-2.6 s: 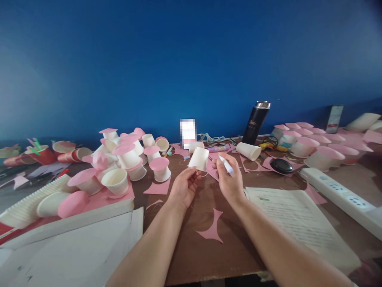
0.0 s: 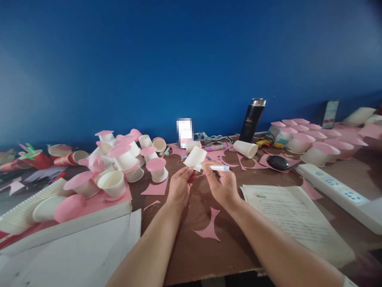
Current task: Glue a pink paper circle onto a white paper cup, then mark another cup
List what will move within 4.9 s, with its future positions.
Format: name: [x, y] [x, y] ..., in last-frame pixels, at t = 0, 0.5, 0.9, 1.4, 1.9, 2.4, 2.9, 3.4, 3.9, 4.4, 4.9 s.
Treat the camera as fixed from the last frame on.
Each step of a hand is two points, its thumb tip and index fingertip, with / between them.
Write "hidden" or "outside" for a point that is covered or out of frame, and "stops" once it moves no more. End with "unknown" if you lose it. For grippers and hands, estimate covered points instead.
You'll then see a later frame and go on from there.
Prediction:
white paper cup: [196, 159] [201, 159] [206, 160] [203, 162] [194, 158] stops
white marker pen: [216, 167] [225, 165] [223, 165] [219, 164] [220, 163] [216, 167] [214, 167] [213, 168] [214, 167] [215, 166] [217, 167]
right hand: [206, 167]/[201, 167] [215, 159]/[214, 155] [211, 158]/[208, 159] [210, 159]/[210, 157] [212, 163]/[208, 167] [206, 167]/[202, 168] [206, 167]/[201, 164] [205, 169]/[200, 164] [206, 168]/[202, 164] stops

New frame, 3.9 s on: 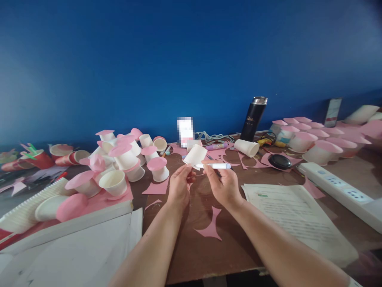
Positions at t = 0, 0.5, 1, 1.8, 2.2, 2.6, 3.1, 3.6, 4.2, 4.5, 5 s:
left hand: [192, 165]/[191, 166] [194, 165]/[195, 165] [196, 166]/[196, 168] [199, 168]/[200, 168] [199, 168]/[200, 170] [200, 168]/[201, 172] [202, 169]/[204, 173] [202, 169]/[204, 167] [194, 165]/[196, 165] stops

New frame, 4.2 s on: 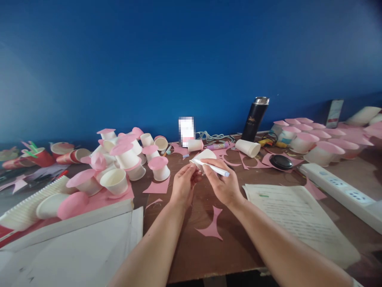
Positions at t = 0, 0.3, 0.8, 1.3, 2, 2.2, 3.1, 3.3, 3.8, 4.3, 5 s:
white paper cup: [204, 159] [202, 158] [198, 157] stops
white marker pen: [213, 167] [217, 167] [219, 167] [220, 166] [219, 167] [221, 164] [221, 163] [221, 164] stops

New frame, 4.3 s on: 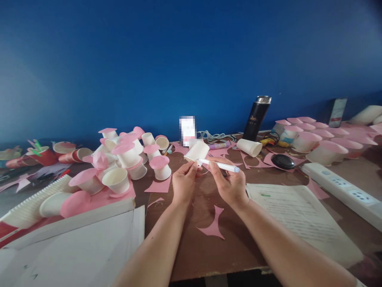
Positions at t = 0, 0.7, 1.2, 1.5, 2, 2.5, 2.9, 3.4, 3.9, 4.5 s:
white paper cup: [198, 152] [198, 154] [197, 154] [198, 152] [207, 156] [196, 156] stops
white marker pen: [221, 166] [221, 167] [223, 165] [226, 163] [223, 164] [231, 156] [218, 164] stops
left hand: [197, 162]/[199, 161] [199, 164]/[202, 165] [198, 164]/[200, 164] [200, 165]/[202, 163] [204, 165]/[207, 165] [193, 165]/[193, 165] stops
right hand: [212, 165]/[208, 159] [213, 165]/[209, 161] [215, 161]/[211, 157] [216, 155]/[217, 155] [212, 157]/[209, 158] [224, 154]/[219, 153] [210, 165]/[205, 160] stops

